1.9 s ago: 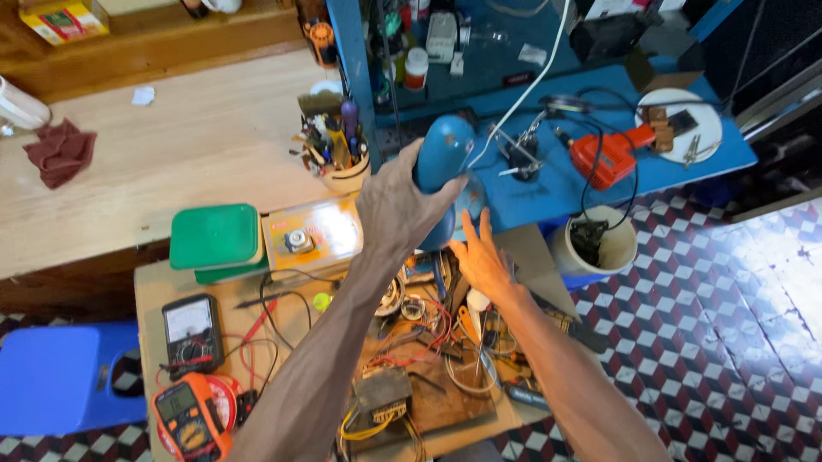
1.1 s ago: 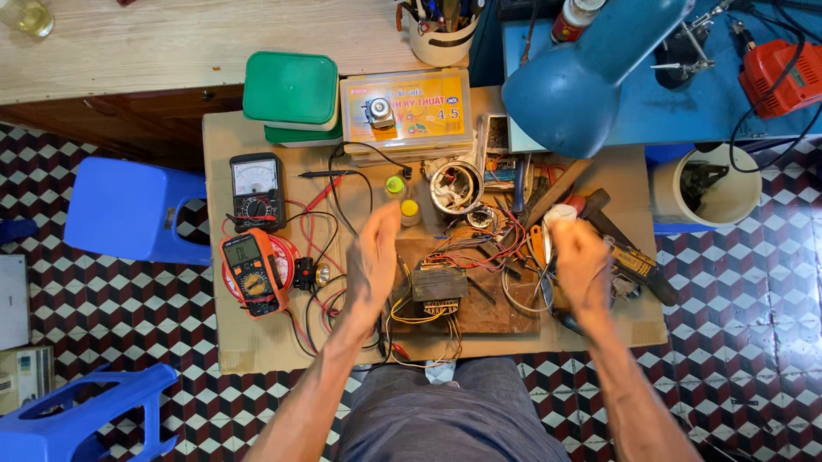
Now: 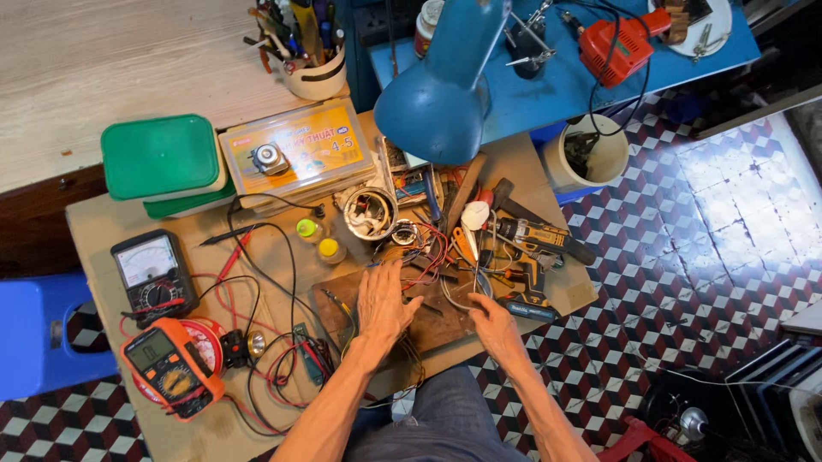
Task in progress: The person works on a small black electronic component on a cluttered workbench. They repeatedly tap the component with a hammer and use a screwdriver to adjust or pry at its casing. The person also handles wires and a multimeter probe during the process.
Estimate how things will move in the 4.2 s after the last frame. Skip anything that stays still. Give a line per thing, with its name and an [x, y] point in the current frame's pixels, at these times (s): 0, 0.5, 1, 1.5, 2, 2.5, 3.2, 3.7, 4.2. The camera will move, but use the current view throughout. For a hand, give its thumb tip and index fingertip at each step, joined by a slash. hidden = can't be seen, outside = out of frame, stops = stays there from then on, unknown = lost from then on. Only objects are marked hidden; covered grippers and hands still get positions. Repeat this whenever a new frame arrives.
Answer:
wooden-handled hammer: [464, 194] [456, 197] [475, 247] [481, 307] [466, 313] [463, 313] [462, 331] [462, 334] [455, 314]
left hand: [415, 296]/[395, 263] [420, 280]/[411, 275] [399, 255]/[401, 267] [396, 295]/[379, 277] [393, 338]/[374, 304] stops
right hand: [472, 307]/[470, 292] [469, 195]/[452, 181] [520, 266]/[523, 258] [469, 332]/[467, 317] [459, 325]/[453, 310] [461, 324]/[458, 308] [460, 340]/[457, 325] [464, 344]/[460, 328] [454, 326]/[457, 310]

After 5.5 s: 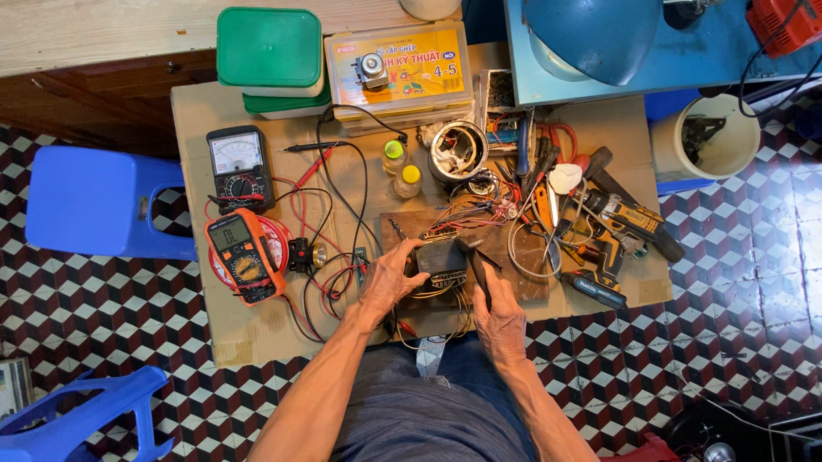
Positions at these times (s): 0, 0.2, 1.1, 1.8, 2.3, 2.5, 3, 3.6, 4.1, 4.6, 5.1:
black transformer with wires: [441, 261] [441, 261] [447, 255] [445, 255] [450, 255] [453, 253] [459, 253] [447, 251] stops
wooden-handled hammer: [479, 273] [481, 272] [445, 278] [462, 295] [572, 236] [575, 230] [575, 230] [575, 230] [575, 230] [575, 230] [578, 221]
thin dark metal strip: hidden hidden [490, 255] [490, 255] [490, 255] [490, 255] [494, 266] [499, 281] [523, 272] [511, 272] [432, 253]
left hand: [428, 277]/[421, 242] [425, 278]/[418, 241] [427, 274]/[413, 236] [423, 276]/[416, 239] [429, 274]/[424, 239] [431, 273]/[424, 238] [436, 272]/[431, 236] [489, 258]/[504, 261] [521, 282]/[523, 283] [501, 278]/[501, 283] [423, 262]/[415, 264]
right hand: [481, 288]/[486, 260] [478, 289]/[483, 261] [449, 300]/[451, 272] [471, 317]/[476, 291] [586, 255]/[602, 235] [563, 245]/[573, 224] [518, 267]/[521, 264] [518, 285]/[507, 290] [550, 268]/[530, 276] [532, 257]/[525, 263] [568, 237]/[586, 226]

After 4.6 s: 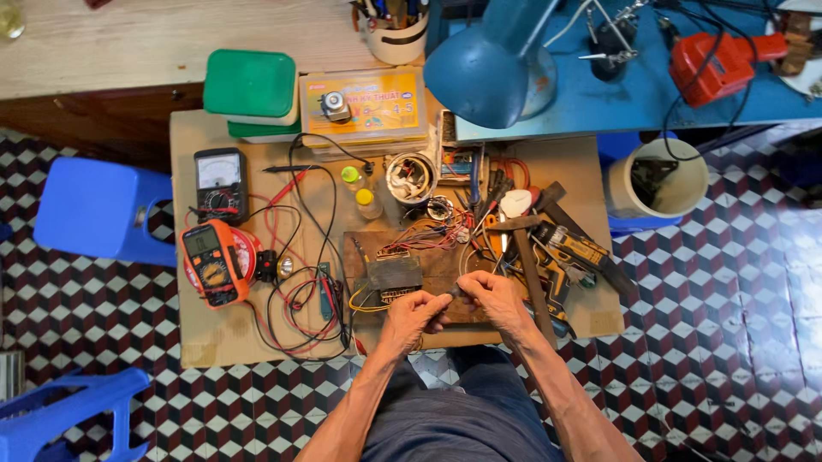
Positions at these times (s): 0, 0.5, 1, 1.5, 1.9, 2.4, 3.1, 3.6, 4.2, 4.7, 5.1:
wooden-handled hammer: [528, 261] [529, 250] [482, 291] [405, 274] [379, 268] [372, 265] [463, 264] [442, 303] [438, 287] [508, 277] [459, 258]
thin dark metal strip: [455, 294] [389, 274] [399, 272] [398, 273] [396, 268] [396, 269] [396, 275] [403, 278] [407, 268] [452, 281] [572, 265]
left hand: [439, 298]/[442, 304] [376, 281]/[370, 283] [383, 280]/[376, 281] [383, 277]/[377, 278] [384, 278]/[377, 280] [386, 277]/[378, 280] [380, 278]/[372, 276] [390, 288]/[379, 267] [385, 282]/[378, 271] [423, 288]/[426, 287] [513, 289]/[507, 269]
right hand: [467, 279]/[463, 285] [518, 265]/[536, 255] [452, 282]/[453, 274] [376, 269]/[381, 256] [365, 268]/[368, 252] [365, 268]/[364, 252] [459, 273]/[464, 268] [445, 312]/[456, 307] [440, 296]/[451, 288] [501, 286]/[510, 272] [611, 267]/[596, 268]

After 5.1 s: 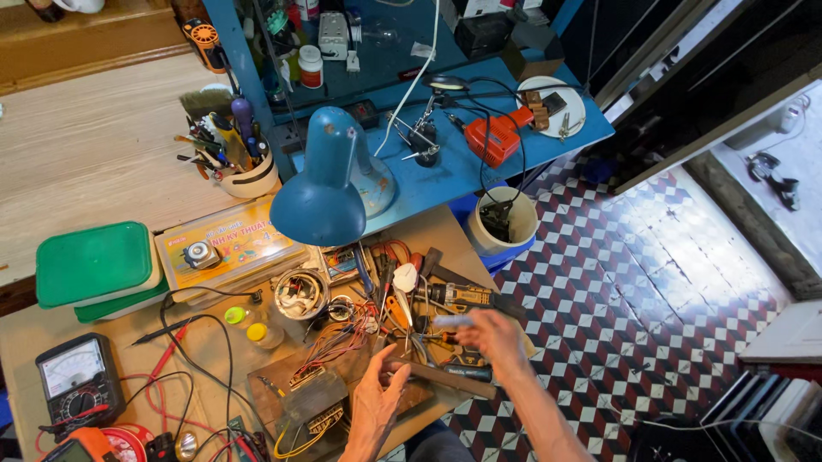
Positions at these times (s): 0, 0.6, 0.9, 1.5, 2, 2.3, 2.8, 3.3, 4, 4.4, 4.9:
black transformer with wires: [316, 399] [316, 399] [297, 395] [302, 398] [310, 402] [316, 400] [302, 400] [302, 396] [300, 396] [302, 399] [297, 402]
wooden-handled hammer: [430, 373] [430, 373] [430, 373] [430, 373] [430, 373] [430, 373] [372, 373] [321, 391] [305, 401] [311, 405] [292, 412]
thin dark metal strip: [452, 321] [444, 287] hidden hidden hidden hidden hidden hidden hidden hidden hidden
left hand: [403, 370]/[394, 352] [295, 439]/[274, 431] [282, 438]/[244, 405] [274, 430]/[256, 392] [272, 439]/[258, 408] [290, 435]/[278, 404] [300, 419]/[284, 389] [291, 428]/[275, 393] [294, 424]/[278, 389] [296, 426]/[277, 392] [289, 425]/[268, 398]
right hand: [476, 312]/[467, 317] [458, 278]/[453, 277] [348, 386]/[343, 359] [296, 383]/[318, 367] [334, 370]/[329, 380] [339, 373]/[332, 385] [386, 386]/[387, 365] [336, 406]/[337, 379] [324, 417]/[323, 391] [328, 420]/[326, 394] [314, 428]/[308, 400]

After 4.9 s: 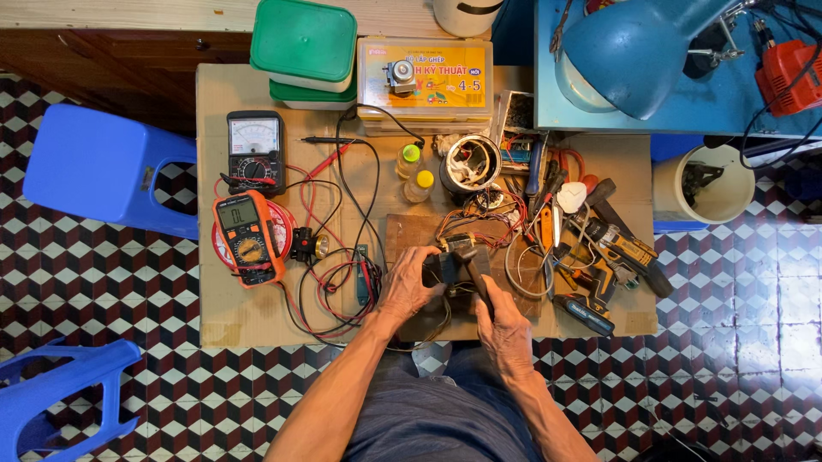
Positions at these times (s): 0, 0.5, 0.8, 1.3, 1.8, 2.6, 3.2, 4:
wooden-handled hammer: [478, 278] [464, 285] [469, 290] [473, 304] [482, 309] [506, 302] [500, 285] [507, 287]
right hand: [479, 300]/[484, 274] [466, 303]/[471, 277] [468, 310]/[474, 284] [472, 323]/[477, 296] [475, 324]/[482, 298] [494, 318]/[503, 294] [489, 303]/[496, 282] [496, 303]/[503, 283]

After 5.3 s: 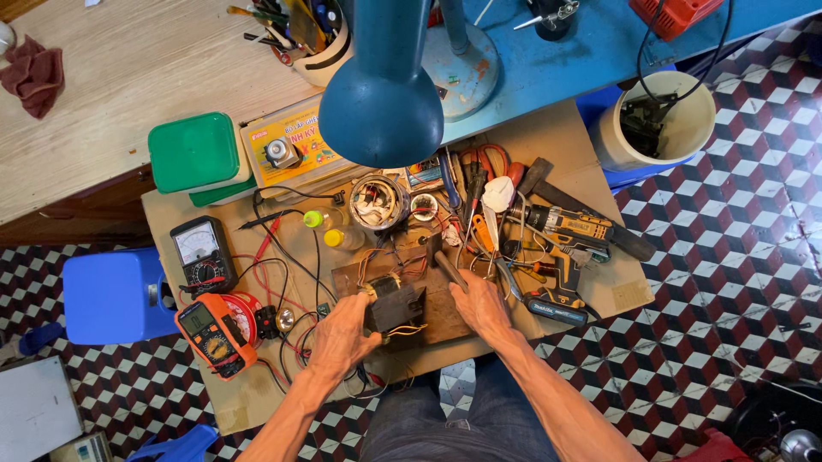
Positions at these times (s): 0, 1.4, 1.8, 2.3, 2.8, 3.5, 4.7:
black transformer with wires: [390, 308] [370, 320] [364, 317] [367, 327] [362, 319] [367, 319] [360, 323]
wooden-handled hammer: [448, 269] [492, 289] stops
thin dark metal strip: hidden [434, 293] [439, 298] [533, 269] [540, 236] hidden hidden
left hand: [377, 336]/[370, 301] [358, 347]/[344, 313] [351, 344]/[337, 310] [365, 349]/[352, 309] [342, 340]/[322, 303] [350, 349]/[340, 308] [345, 348]/[338, 312]
right hand: [453, 285]/[455, 281] [439, 303]/[438, 297] [439, 303]/[442, 307] [535, 273]/[529, 275] [548, 238]/[541, 233] [398, 317]/[388, 306] [381, 325]/[388, 312]

